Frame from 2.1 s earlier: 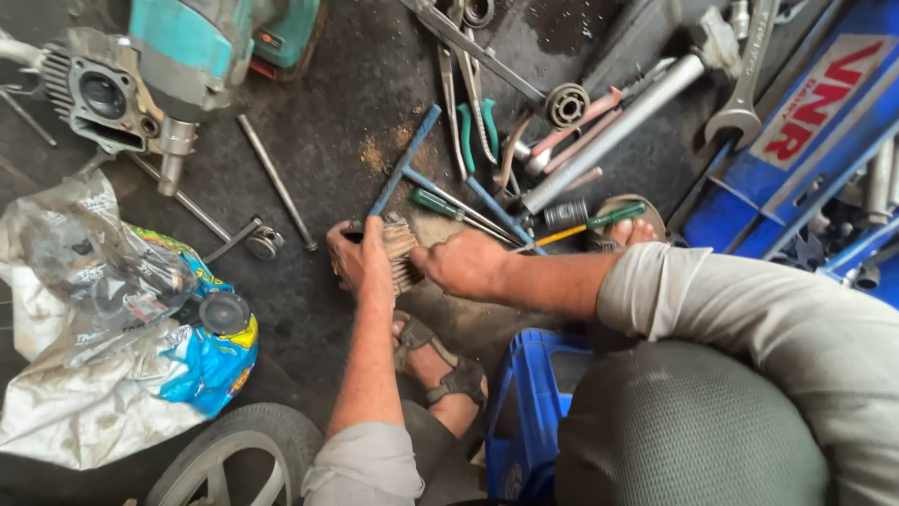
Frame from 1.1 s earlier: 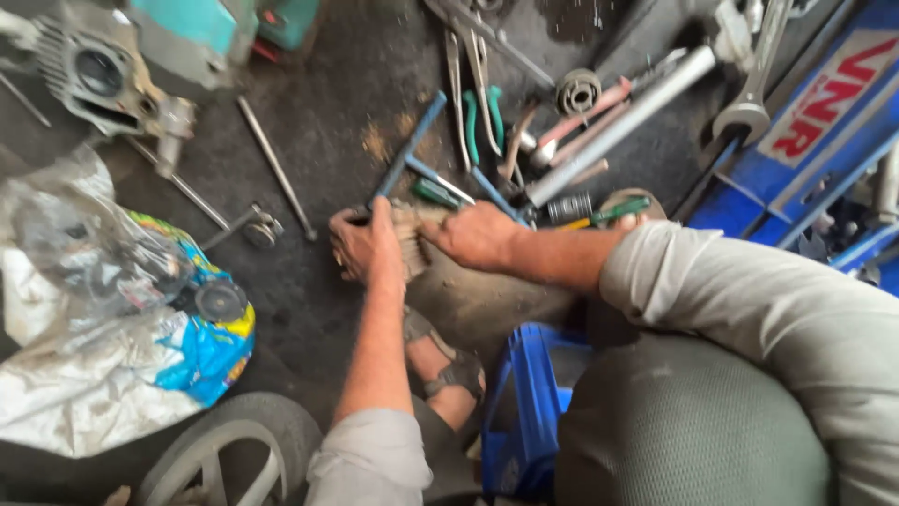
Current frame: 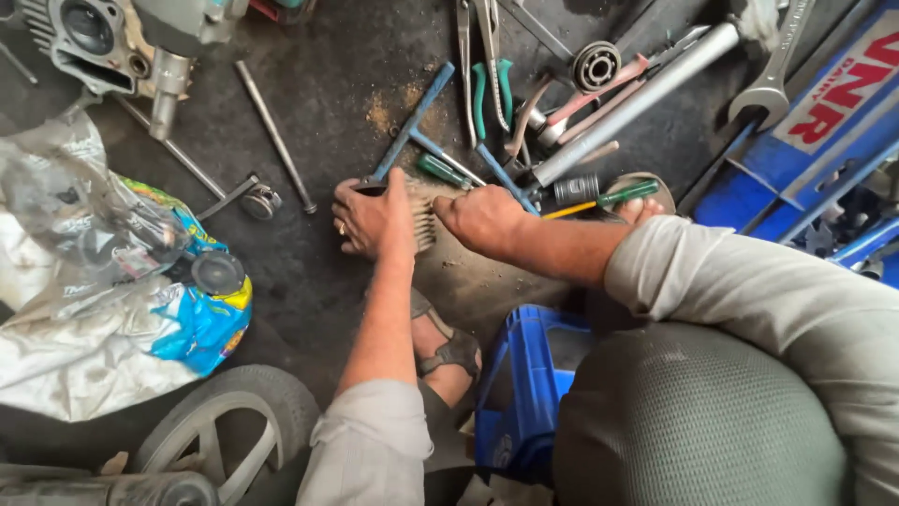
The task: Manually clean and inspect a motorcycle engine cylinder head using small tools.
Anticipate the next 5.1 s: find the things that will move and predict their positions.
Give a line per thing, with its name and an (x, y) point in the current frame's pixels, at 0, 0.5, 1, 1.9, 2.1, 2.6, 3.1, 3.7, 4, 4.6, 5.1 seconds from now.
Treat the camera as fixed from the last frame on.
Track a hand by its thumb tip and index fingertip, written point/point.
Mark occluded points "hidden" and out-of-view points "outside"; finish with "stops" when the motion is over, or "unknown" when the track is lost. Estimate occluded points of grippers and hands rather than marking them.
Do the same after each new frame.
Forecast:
finned metal engine cylinder: (400, 218) (401, 226) (401, 229) (406, 204) (403, 208) (373, 224) (377, 218) outside stops
flat saw-blade scraper: hidden hidden (442, 227) (511, 148) (513, 147) (516, 145) (582, 89) outside (469, 499) (523, 240) (502, 234)
left hand: (396, 174)/(353, 186) (390, 183)/(358, 191) (388, 195)/(359, 196) (423, 213)/(358, 203) (414, 212)/(364, 203) (404, 222)/(344, 242) (430, 219)/(347, 220) (484, 409)/(394, 363) (497, 424)/(411, 368) (568, 351)/(486, 293) (594, 351)/(511, 265)
right hand: (451, 225)/(445, 214) (492, 224)/(489, 219) (474, 240)/(468, 229) (522, 167)/(537, 165) (524, 166)/(536, 166) (527, 161)/(541, 161) (583, 119)/(603, 106) outside/(764, 500) outside/(498, 482) (540, 277)/(528, 231) (515, 274)/(517, 224)

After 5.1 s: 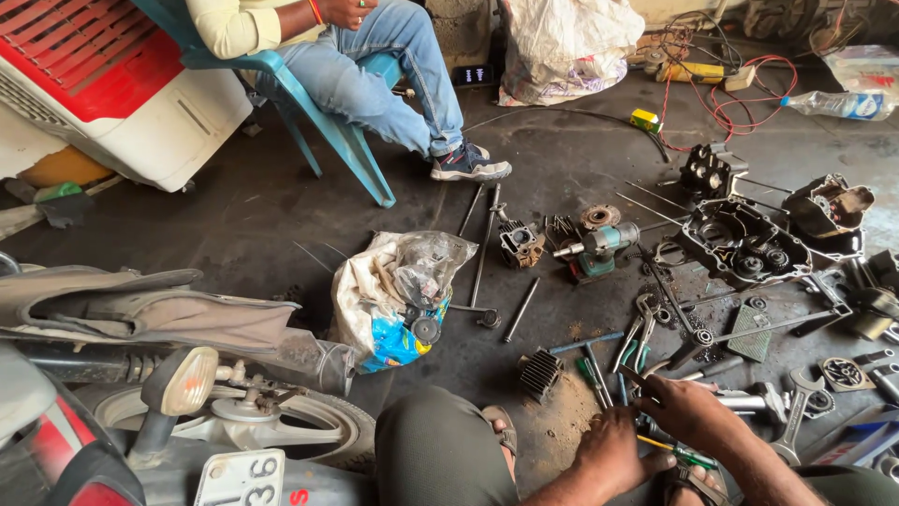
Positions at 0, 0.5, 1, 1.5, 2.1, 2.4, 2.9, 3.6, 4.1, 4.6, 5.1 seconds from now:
finned metal engine cylinder: (539, 374) (539, 374) (539, 374) (569, 313) (592, 350) (709, 368) (767, 276) (613, 309) (637, 310) (652, 324) (684, 285)
flat saw-blade scraper: (639, 381) (637, 370) (649, 355) (663, 336) (662, 339) (685, 327) (702, 325) (642, 357) (652, 353) (657, 347) (659, 353)
left hand: (672, 465)/(632, 403) (663, 459)/(630, 403) (577, 459)/(547, 426) (551, 401)/(512, 360) (552, 394)/(517, 368) (575, 391)/(593, 353) (630, 367)/(591, 307) (622, 360)/(570, 313) (601, 351)/(572, 339) (597, 360)/(581, 343) (618, 336)/(590, 325)
right hand: (639, 401)/(643, 386) (637, 399)/(626, 373) (629, 365)/(634, 347) (668, 392)/(650, 361) (679, 364)/(684, 354) (697, 359)/(704, 349) (704, 344)/(709, 347) (647, 368)/(625, 373) (658, 367)/(640, 372) (663, 357)/(639, 357) (665, 362)/(646, 362)

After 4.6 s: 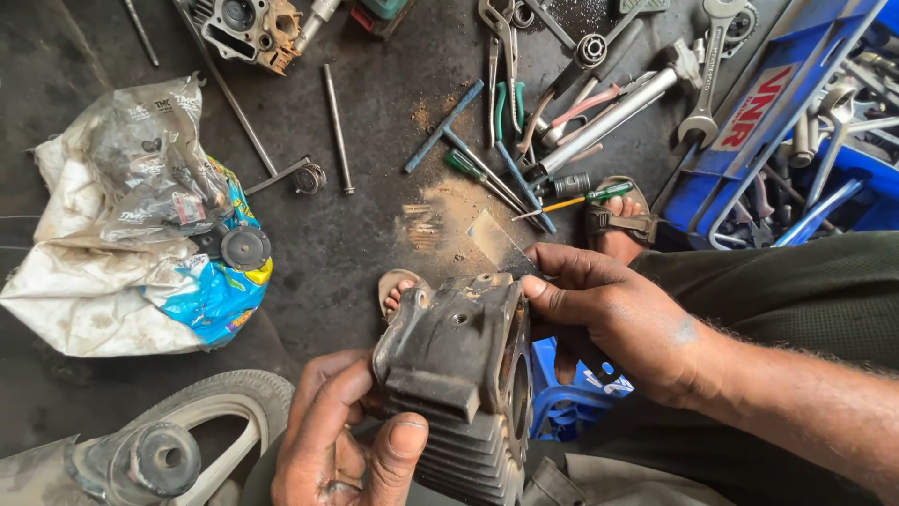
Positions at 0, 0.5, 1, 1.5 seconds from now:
finned metal engine cylinder: (457, 379) (438, 382) (394, 459) outside
flat saw-blade scraper: (511, 259) (518, 280) (605, 386) outside
left hand: (409, 425)/(381, 362) (405, 429)/(376, 328) (320, 501)/(357, 395) outside
right hand: (525, 282)/(492, 289) (529, 303)/(503, 300) (610, 407)/(567, 347) outside/(614, 476)

